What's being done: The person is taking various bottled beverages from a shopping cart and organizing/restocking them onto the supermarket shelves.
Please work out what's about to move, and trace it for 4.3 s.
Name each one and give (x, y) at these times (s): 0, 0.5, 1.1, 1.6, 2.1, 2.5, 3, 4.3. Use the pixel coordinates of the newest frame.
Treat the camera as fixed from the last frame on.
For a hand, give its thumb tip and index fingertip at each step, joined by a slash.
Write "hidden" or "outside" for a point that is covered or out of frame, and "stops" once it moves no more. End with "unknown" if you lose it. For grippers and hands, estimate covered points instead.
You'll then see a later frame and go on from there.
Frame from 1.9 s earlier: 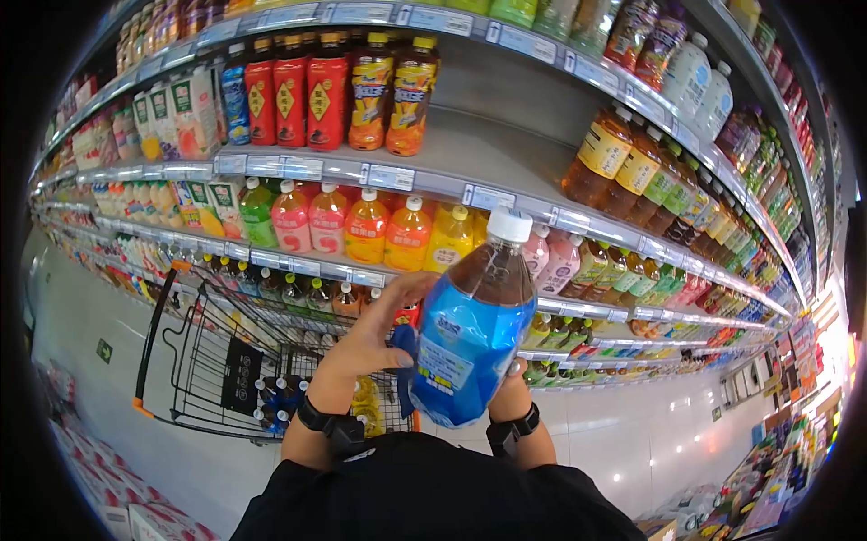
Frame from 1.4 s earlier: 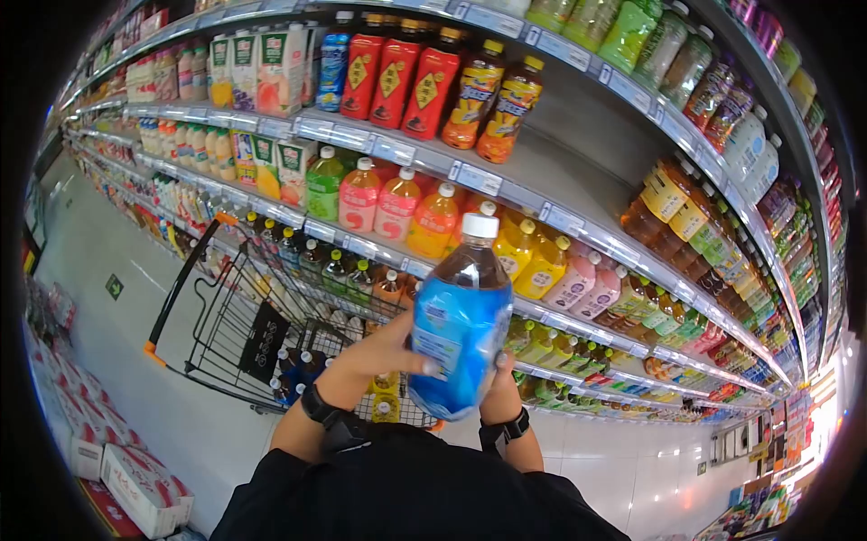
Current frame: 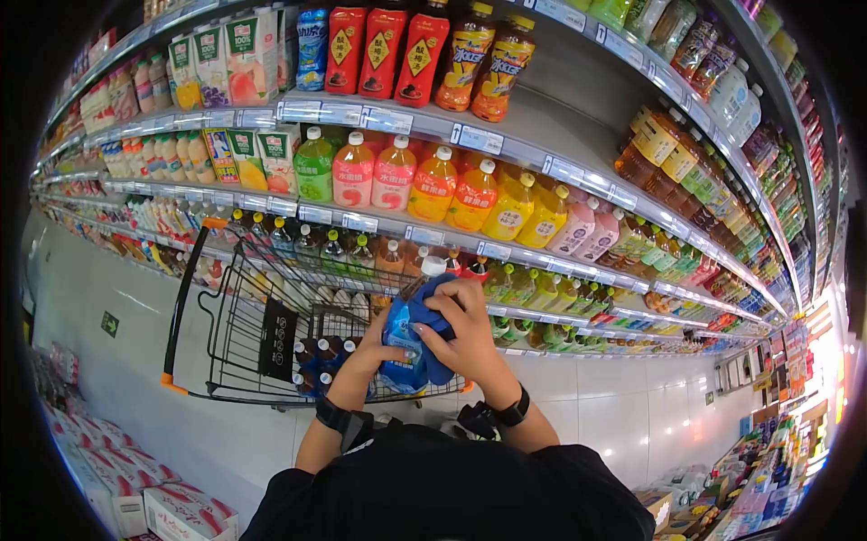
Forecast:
large blue-label iced tea bottle: (410, 335) (443, 360) (412, 355) (399, 366) (420, 375) (418, 374) (430, 381) (577, 289)
dark blue cloth: (436, 325) (482, 336) (482, 345) (460, 321) (461, 332) (462, 336) (469, 336) (469, 336)
left hand: (405, 357)/(407, 303) (424, 380)/(438, 332) (388, 351)/(412, 349) (369, 365)/(394, 358) (390, 373)/(411, 365) (387, 375)/(407, 369) (399, 379)/(416, 375) (578, 319)/(553, 262)
right hand: (425, 326)/(434, 306) (502, 295)/(481, 292) (513, 307)/(497, 312) (501, 313)/(511, 312) (456, 367)/(471, 343) (458, 377)/(471, 348) (460, 372)/(473, 352) (576, 332)/(587, 281)

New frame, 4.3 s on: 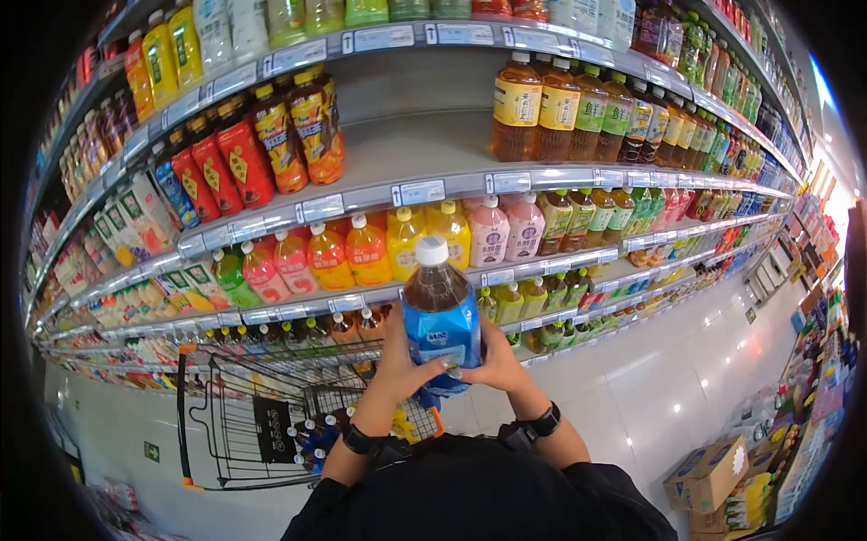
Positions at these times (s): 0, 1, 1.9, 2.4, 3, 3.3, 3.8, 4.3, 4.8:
large blue-label iced tea bottle: (442, 325) (512, 297) (482, 289) (455, 275) (430, 272) (430, 248) (434, 223) (422, 239) (431, 278)
left hand: (445, 360)/(411, 303) (485, 342)/(463, 275) (463, 308)/(445, 256) (418, 261)/(427, 250) (382, 265)/(400, 256) (377, 260)/(399, 249) (411, 281)/(403, 237) (434, 280)/(403, 239) (430, 321)/(402, 281)
right hand: (450, 374)/(459, 307) (525, 346)/(509, 293) (516, 314)/(477, 285) (494, 266)/(439, 278) (463, 255)/(413, 278) (471, 245)/(426, 256) (443, 278)/(478, 203) (438, 273)/(476, 216) (471, 278)/(477, 276)

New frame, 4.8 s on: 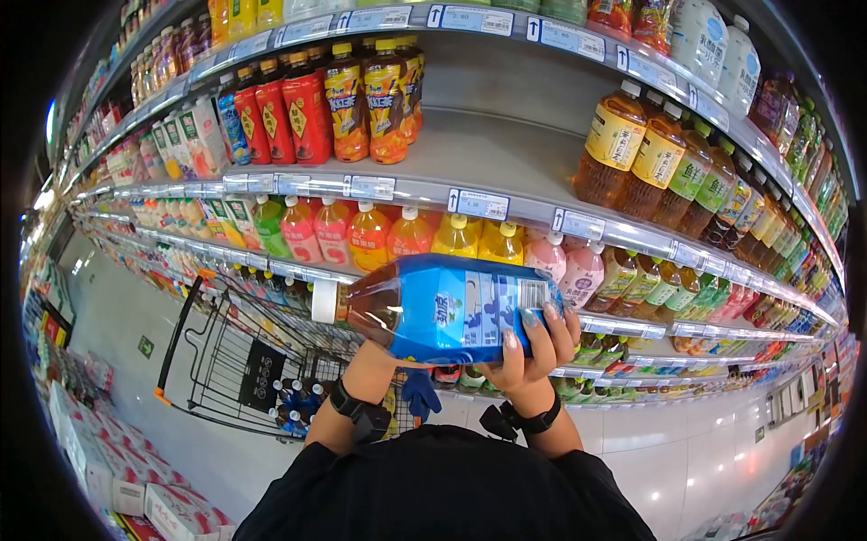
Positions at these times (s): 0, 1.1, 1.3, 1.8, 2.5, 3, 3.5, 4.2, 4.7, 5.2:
large blue-label iced tea bottle: (450, 310) (490, 284) (490, 284) (514, 307) (505, 309) (555, 307) (506, 321) (491, 331) (484, 350) (424, 330)
left hand: (433, 354)/(425, 296) (479, 349)/(450, 260) (482, 343)/(451, 261) (475, 371)/(471, 288) (472, 361)/(459, 271) (508, 375)/(505, 293) (510, 361)/(488, 294) (490, 358)/(478, 295) (474, 327)/(471, 291) (430, 315)/(440, 283)
right hand: (491, 331)/(496, 336) (463, 335)/(555, 282) (470, 337)/(546, 273) (518, 371)/(516, 278) (511, 377)/(530, 279) (508, 334)/(592, 320) (498, 337)/(558, 331) (504, 336)/(539, 320) (523, 347)/(552, 300) (470, 375)/(533, 306)

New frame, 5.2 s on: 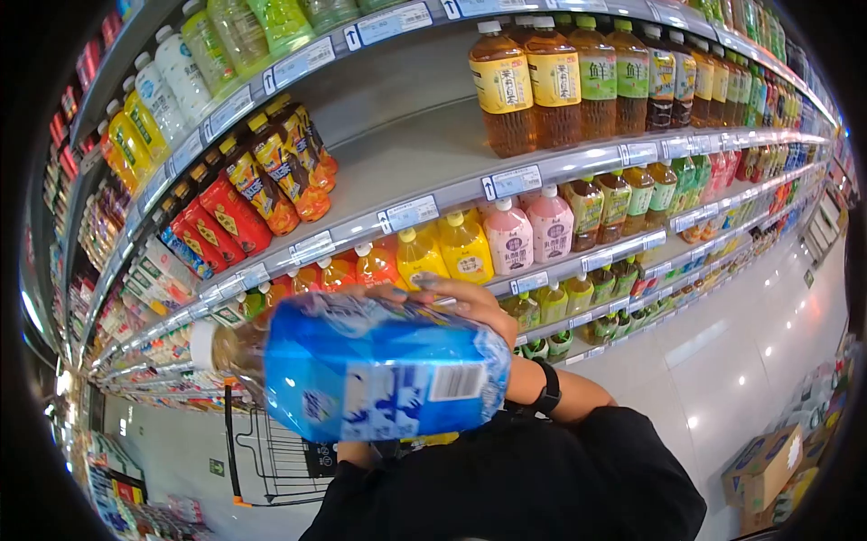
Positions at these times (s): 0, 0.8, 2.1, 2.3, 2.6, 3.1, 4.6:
large blue-label iced tea bottle: (373, 365) (378, 336) (383, 136) stops
left hand: (379, 347)/(381, 313) (390, 355)/(398, 318) (402, 167)/(362, 128) (403, 161)/(364, 130) (399, 163)/(362, 136) (395, 158)/(366, 138) (387, 159)/(361, 135)
right hand: (431, 388)/(449, 304) (430, 348)/(471, 329) (402, 173)/(415, 110) (404, 170)/(416, 114) stops

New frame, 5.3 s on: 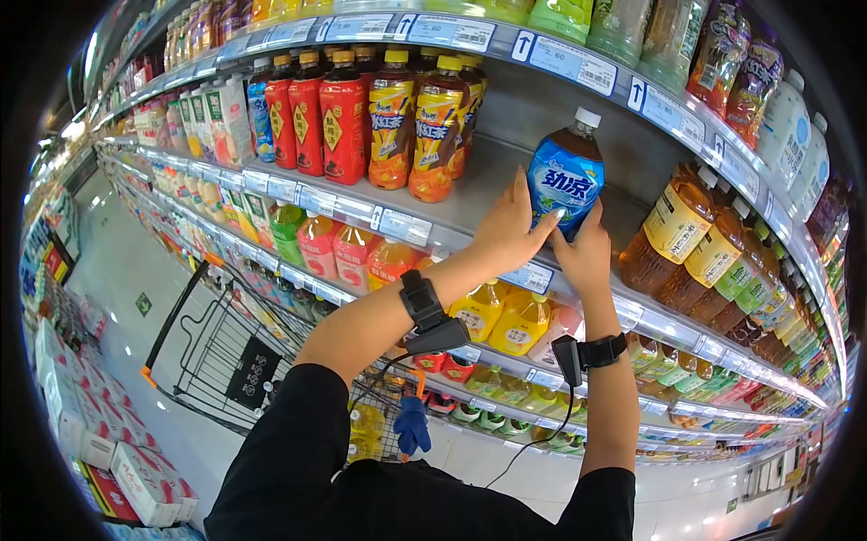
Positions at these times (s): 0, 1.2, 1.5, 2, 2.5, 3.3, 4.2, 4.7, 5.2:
large blue-label iced tea bottle: (565, 179) (534, 161) (520, 139) (521, 133) (518, 142) stops
large blue-label iced tea bottle: hidden hidden hidden hidden hidden (304, 433) (297, 435) (289, 428) (269, 378)
left hand: (552, 216)/(519, 168) (508, 195)/(494, 149) (504, 184)/(487, 147) (500, 182)/(489, 148) (420, 398)/(424, 381) (343, 456)/(336, 456) (266, 425)/(265, 424) (279, 443)/(282, 429) (274, 408)/(293, 368)
right hand: (550, 224)/(595, 192) (530, 204)/(559, 177) (515, 172)/(536, 151) (514, 177)/(524, 158) (455, 398)/(454, 386) (396, 461)/(396, 455) (291, 441)/(295, 436) (290, 436)/(296, 439) (278, 372)/(278, 376)

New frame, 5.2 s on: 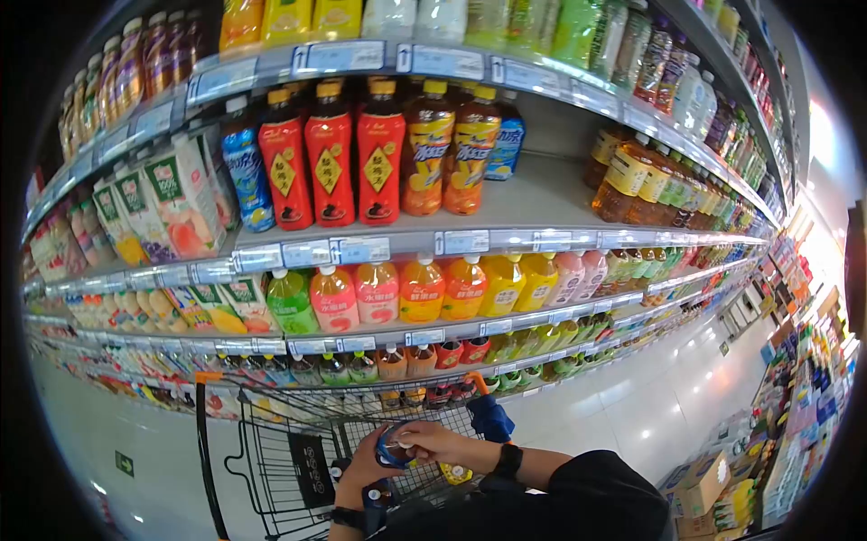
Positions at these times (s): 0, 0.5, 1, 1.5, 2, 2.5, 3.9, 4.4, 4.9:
large blue-label iced tea bottle: (394, 448) (458, 422) (532, 358) (624, 332) (590, 343) (528, 361) (535, 350) (521, 349) (514, 356)
left hand: (405, 472)/(388, 427) (462, 442)/(428, 410) (534, 387)/(501, 356) (620, 374)/(593, 319) (584, 399)/(541, 334) (505, 366)/(482, 334) (529, 356)/(505, 327) (519, 356)/(498, 329) (516, 370)/(489, 334)
right hand: (399, 436)/(397, 441) (478, 418)/(460, 414) (588, 360)/(576, 332) (610, 377)/(604, 336) (590, 366)/(630, 324) (542, 408)/(595, 339) unknown

